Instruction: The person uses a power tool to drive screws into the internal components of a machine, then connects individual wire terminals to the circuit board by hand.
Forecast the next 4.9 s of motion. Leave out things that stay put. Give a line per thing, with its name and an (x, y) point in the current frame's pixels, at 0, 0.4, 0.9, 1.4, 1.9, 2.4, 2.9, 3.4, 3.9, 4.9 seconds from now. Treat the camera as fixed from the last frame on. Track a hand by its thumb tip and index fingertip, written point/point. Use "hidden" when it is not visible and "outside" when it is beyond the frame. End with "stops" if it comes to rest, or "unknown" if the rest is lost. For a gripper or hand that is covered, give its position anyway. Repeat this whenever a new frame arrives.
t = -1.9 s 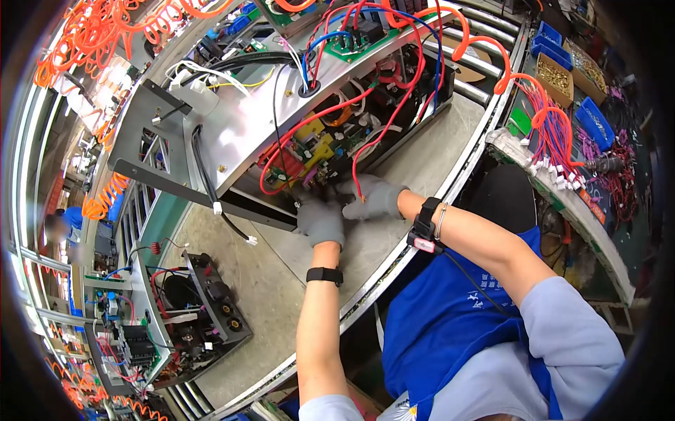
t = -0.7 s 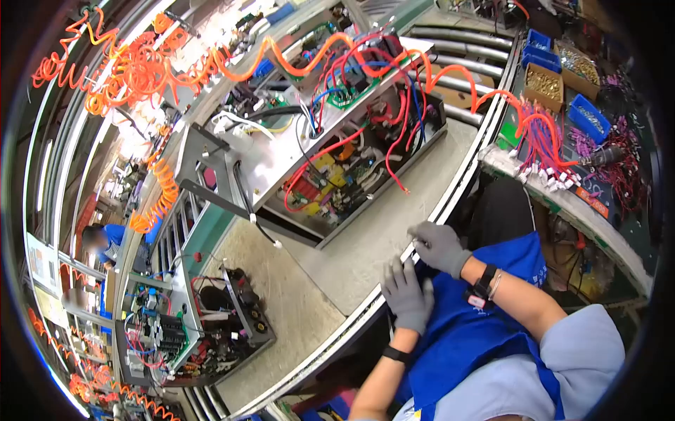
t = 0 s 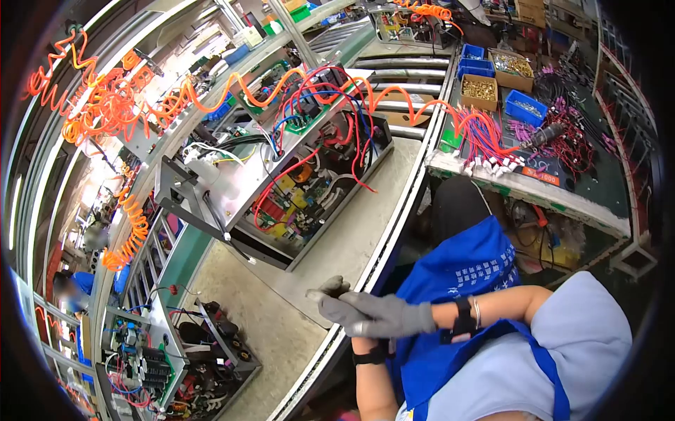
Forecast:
orange coiled air hose: (292, 73) (292, 73) (292, 73) (300, 0) (329, 48) (294, 97) stops
long thick red wire: (325, 72) (325, 72) (325, 72) (325, 72) (330, 81) (347, 191) (373, 191) (372, 190) (362, 181) (362, 181)
thick blue wire: (340, 91) (340, 91) (340, 91) (340, 91) (331, 128) (322, 169) (348, 158) (313, 118) stops
left hand: (323, 294)/(345, 283) (322, 290)/(349, 284) (314, 303)/(339, 296) (320, 228)/(311, 221) (311, 98)/(306, 82) (423, 223)/(416, 226) (478, 235)/(463, 237) (482, 213)/(482, 222) (503, 206)/(497, 181) (491, 108)/(494, 98)
right hand: (355, 329)/(343, 298) (390, 298)/(380, 279) (324, 84)/(318, 67) (315, 8)/(305, 10) (343, 56)/(342, 57) (503, 76)/(500, 76) (520, 158)/(522, 158) (522, 154)/(522, 150) (528, 146)/(530, 145) (514, 155)/(510, 141)

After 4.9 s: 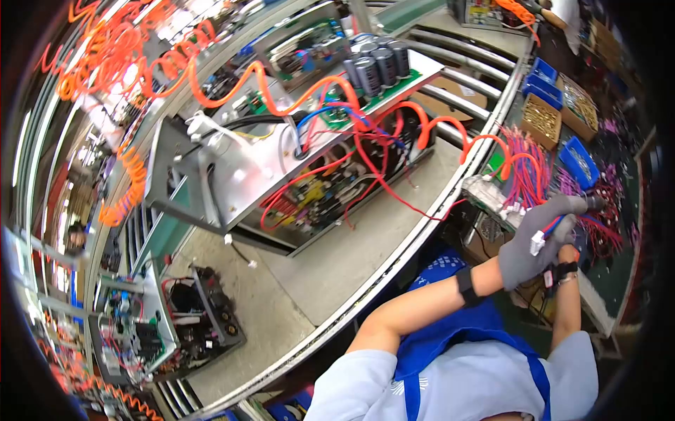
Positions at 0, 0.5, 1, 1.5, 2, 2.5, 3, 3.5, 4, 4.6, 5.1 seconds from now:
red and blue wire harness with white connector: (551, 225) (411, 255) (369, 251) (440, 226) (436, 256) (493, 264) (440, 273) (414, 264) (410, 259) (387, 300) (372, 303)
long thick red wire: (395, 197) (395, 197) (395, 197) (395, 197) (365, 181) (344, 233) (332, 224) (324, 236) (343, 229) (339, 228) (339, 233)
left hand: (571, 222)/(578, 205) (416, 254)/(431, 255) (365, 249)/(369, 256) (403, 166)/(405, 156) (393, 230)/(393, 225) (427, 285)/(425, 278) (388, 256)/(394, 258) (392, 249)/(393, 243) (416, 249)/(429, 245) (419, 254)/(429, 251) (417, 268)/(425, 273)
right hand: (552, 213)/(554, 197) (432, 225)/(422, 207) (380, 254)/(380, 246) (450, 233)/(439, 222) (443, 259)/(434, 254) (448, 286)/(444, 282) (455, 274)/(451, 269) (436, 257)/(437, 252) (433, 253)/(427, 246) (441, 251)/(435, 241) (435, 250)/(429, 246)

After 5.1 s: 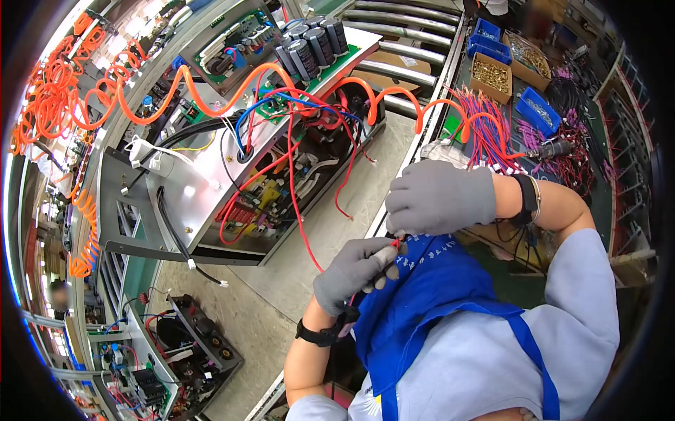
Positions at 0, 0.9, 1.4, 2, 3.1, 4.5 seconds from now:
red and blue wire harness with white connector: (355, 297) (382, 287) (377, 301) (377, 299) (378, 299) (393, 298)
long thick red wire: (303, 232) (287, 229) (300, 223) (298, 223) (305, 221) (288, 240)
left hand: (394, 250)/(404, 253) (384, 240)/(381, 236) (389, 246)/(398, 251) (383, 240)/(390, 244) (377, 240)/(386, 249) (378, 270)/(377, 267)
right hand: (409, 228)/(401, 225) (400, 232)/(391, 231) (404, 245)/(385, 232) (398, 226)/(383, 205) (393, 227)/(379, 214) (385, 255)/(376, 248)

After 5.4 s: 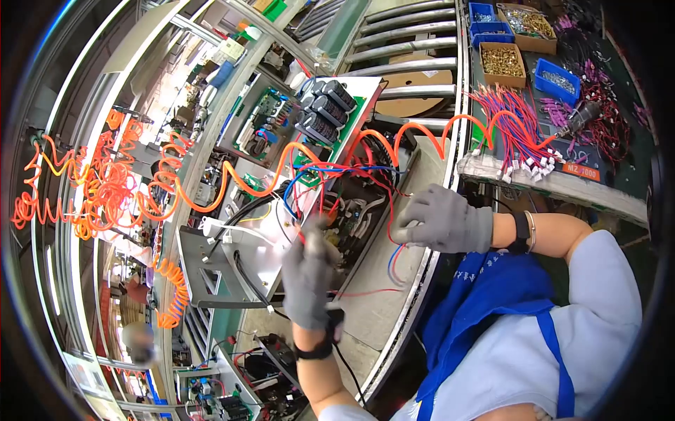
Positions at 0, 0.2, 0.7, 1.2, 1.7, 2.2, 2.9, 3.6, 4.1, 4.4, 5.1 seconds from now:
red and blue wire harness with white connector: (394, 272) (391, 248) (400, 268) (406, 282) (395, 224) (397, 199) (411, 238) (435, 282) (423, 282) (423, 297) (412, 258)
long thick red wire: (321, 210) (333, 239) (334, 215) (334, 209) (330, 207) (333, 232) (335, 205) (344, 244) (339, 244) (339, 245) (341, 236)
thick blue wire: (335, 168) (335, 168) (335, 168) (335, 168) (351, 177) (344, 185) (370, 174) (342, 218) (339, 211) stops
left hand: (317, 228)/(326, 222) (337, 191)/(347, 189) (377, 248)/(382, 250) (354, 229)/(357, 232) (324, 175)/(321, 169) (328, 202)/(327, 196) (345, 219)/(342, 200) (421, 250)/(418, 249) (410, 233)/(412, 245) (412, 234)/(412, 245) (408, 261)/(413, 260)
right hand: (412, 240)/(399, 237) (413, 228)/(397, 224) (424, 244)/(415, 240) (423, 254)/(413, 246) (452, 231)/(444, 219) (431, 182)/(420, 180) (458, 205)/(455, 196) (450, 251)/(454, 241) (438, 247)/(433, 241) (437, 237)/(431, 231) (429, 234)/(422, 228)

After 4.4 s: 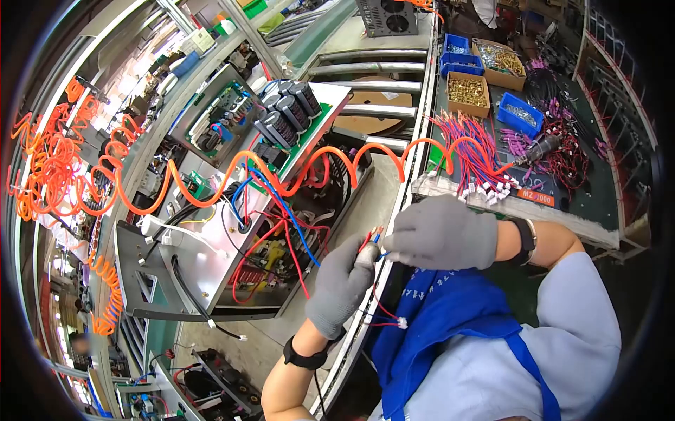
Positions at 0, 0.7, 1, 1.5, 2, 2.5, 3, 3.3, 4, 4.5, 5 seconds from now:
red and blue wire harness with white connector: (386, 314) (375, 272) (375, 271) (363, 276) (366, 292) (392, 278) (392, 279) (373, 294) (374, 303) (382, 278) (380, 306)
long thick red wire: (293, 256) (296, 246) (297, 242) (301, 238) (295, 230) (297, 228) (294, 223) (296, 220) (291, 216) (292, 223) (292, 227)
thick blue wire: (293, 219) (293, 219) (291, 214) (295, 211) (291, 210) (296, 214) (295, 208) (290, 202) (283, 197) (292, 205) (288, 211)
left hand: (374, 247)/(371, 259) (371, 276)/(373, 275) (372, 282)/(374, 273) (374, 276)/(373, 266) (366, 272)/(361, 266) (373, 268)/(370, 265) (370, 267)/(369, 264) (360, 262)/(361, 259) (341, 251)/(352, 254) (372, 269)/(367, 262) (369, 270)/(374, 272)
right hand: (402, 252)/(395, 245) (395, 248)/(387, 241) (390, 251)/(382, 246) (385, 260)/(378, 256) (390, 268)/(372, 241) (384, 253)/(389, 259) (381, 260)/(382, 266) (381, 251)/(362, 236) (360, 242)/(342, 231) (379, 263)/(380, 256) (381, 271)/(366, 256)

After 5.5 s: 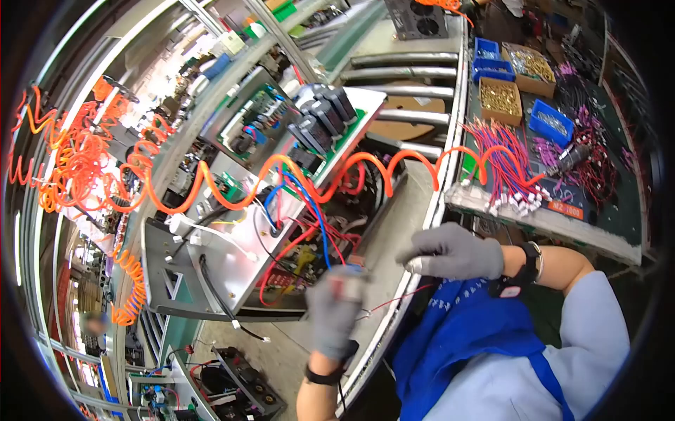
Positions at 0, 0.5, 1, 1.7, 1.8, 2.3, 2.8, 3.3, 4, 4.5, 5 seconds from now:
red and blue wire harness with white connector: (386, 303) (368, 321) (370, 295) (460, 293) (458, 309) (436, 308) (434, 308) (439, 311) (433, 318) (440, 309) (417, 317)
long thick red wire: (333, 244) (358, 286) (347, 283) (337, 267) (340, 275) (315, 257) (307, 265) (299, 266) (293, 269) (294, 275) (301, 265)
thick blue wire: (321, 219) (330, 232) (328, 229) (337, 218) (335, 227) (314, 231) (320, 235) (321, 228) (317, 229) (315, 233) (324, 230)
shorter red wire: (353, 244) (353, 244) (350, 236) (385, 256) (374, 260) (427, 269) (420, 276) (423, 259) (415, 264) (413, 266) (412, 270)
left hand: (361, 278)/(358, 271) (271, 267)/(300, 274) (277, 291)/(306, 291) (450, 257)/(439, 254) (441, 263)/(431, 260) (395, 272)/(389, 274) (412, 264)/(408, 270) (411, 244)/(409, 263) (398, 249)/(396, 265) (410, 273)/(408, 277) (408, 253)/(414, 260)
right hand: (414, 271)/(404, 261) (403, 306)/(391, 297) (362, 245)/(352, 219) (460, 273)/(459, 264) (460, 268)/(458, 258) (462, 276)/(449, 271) (439, 280)/(434, 268) (437, 273)/(420, 237) (434, 267)/(426, 253) (424, 266)/(417, 256) (425, 275)/(414, 268)

